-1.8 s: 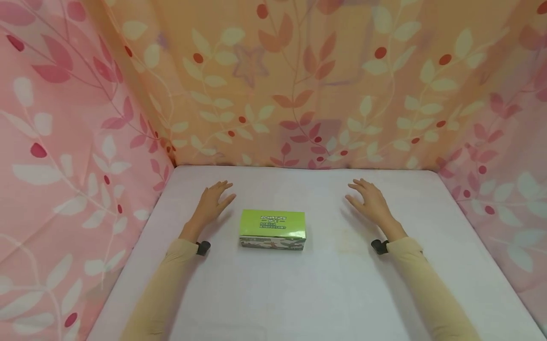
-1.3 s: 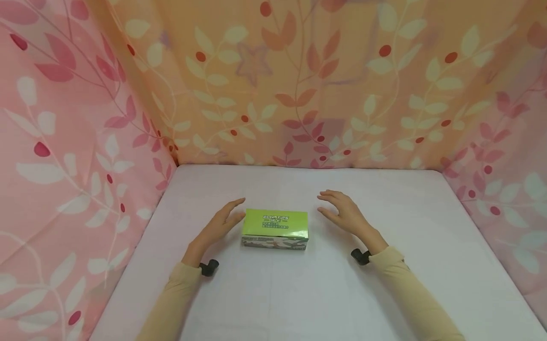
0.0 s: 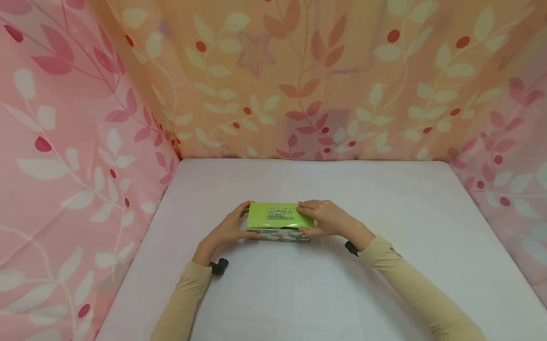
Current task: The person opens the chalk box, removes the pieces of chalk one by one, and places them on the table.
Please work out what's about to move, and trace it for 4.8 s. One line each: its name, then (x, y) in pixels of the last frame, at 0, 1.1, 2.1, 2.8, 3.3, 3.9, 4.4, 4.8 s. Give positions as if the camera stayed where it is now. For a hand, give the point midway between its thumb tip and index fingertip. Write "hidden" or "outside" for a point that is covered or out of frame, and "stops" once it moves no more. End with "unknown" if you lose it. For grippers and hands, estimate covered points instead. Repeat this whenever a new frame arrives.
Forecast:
right hand: (297, 220) (301, 188) (302, 176) (304, 179) (313, 171) (297, 211) (302, 211) (316, 209)

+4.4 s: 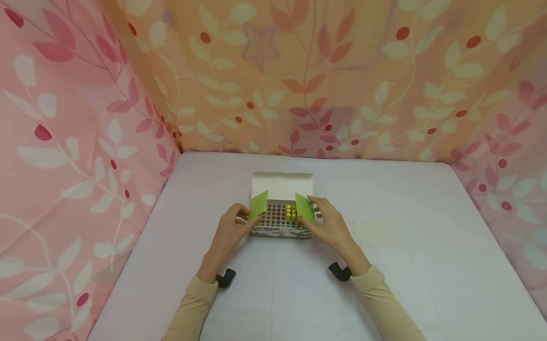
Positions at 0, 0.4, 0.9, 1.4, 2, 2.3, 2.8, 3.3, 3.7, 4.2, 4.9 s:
left hand: (253, 218) (249, 219) (242, 219) (239, 222) (234, 217) (217, 201) (258, 199) (266, 209) (266, 211) unknown
right hand: (303, 208) (317, 207) (325, 211) (324, 218) (327, 212) (334, 198) (293, 205) (286, 208) (286, 208) (285, 207) (289, 196)

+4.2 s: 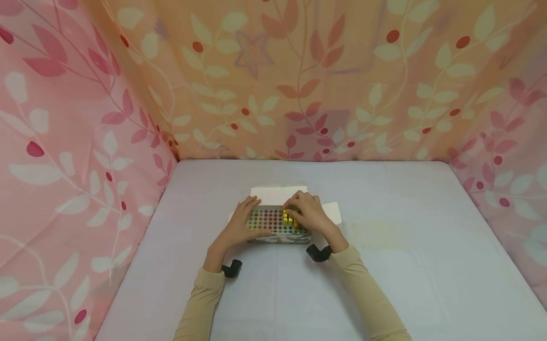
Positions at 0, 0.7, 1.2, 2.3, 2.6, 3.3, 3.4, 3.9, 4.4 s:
yellow chalk stick: (285, 211) (287, 206) (309, 198) (357, 223) (354, 234) (349, 236) stops
right hand: (283, 212) (286, 201) (311, 192) (357, 210) (350, 219) (347, 225) (347, 226) (348, 214) (340, 198)

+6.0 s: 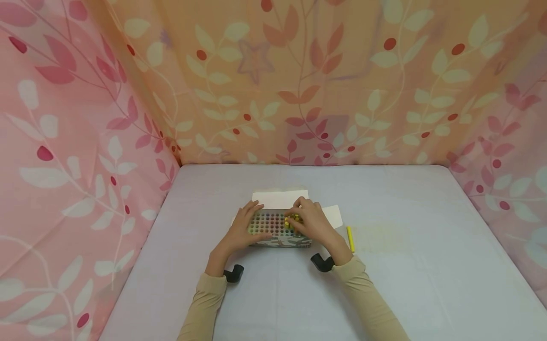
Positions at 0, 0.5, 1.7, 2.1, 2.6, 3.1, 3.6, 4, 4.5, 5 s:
yellow chalk stick: (289, 219) (288, 218) (294, 210) (314, 205) (353, 215) (362, 226) (360, 239) stops
right hand: (285, 220) (285, 221) (296, 204) (319, 200) (355, 203) (362, 215) (359, 225) stops

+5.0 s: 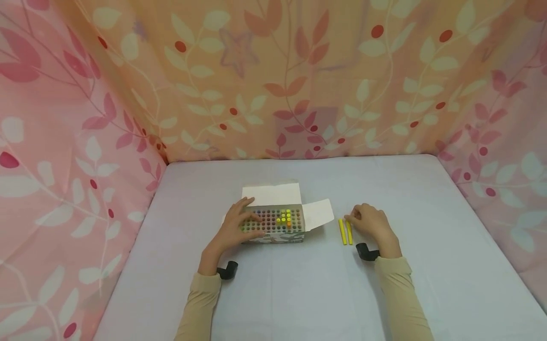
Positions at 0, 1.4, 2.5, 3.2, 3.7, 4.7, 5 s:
yellow chalk stick: (279, 220) (279, 220) (277, 216) (300, 202) (339, 194) (361, 233) (359, 234)
right hand: (350, 220) (291, 217) (276, 218) (303, 198) (344, 188) (361, 220) (357, 222)

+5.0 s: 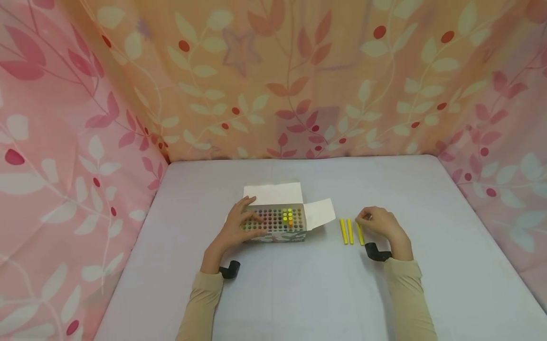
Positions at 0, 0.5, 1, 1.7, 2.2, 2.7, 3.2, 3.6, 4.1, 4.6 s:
right hand: (359, 222) (356, 222) (356, 222) (352, 202) (330, 192) (297, 204) (283, 211) (283, 211) (283, 203) (292, 199)

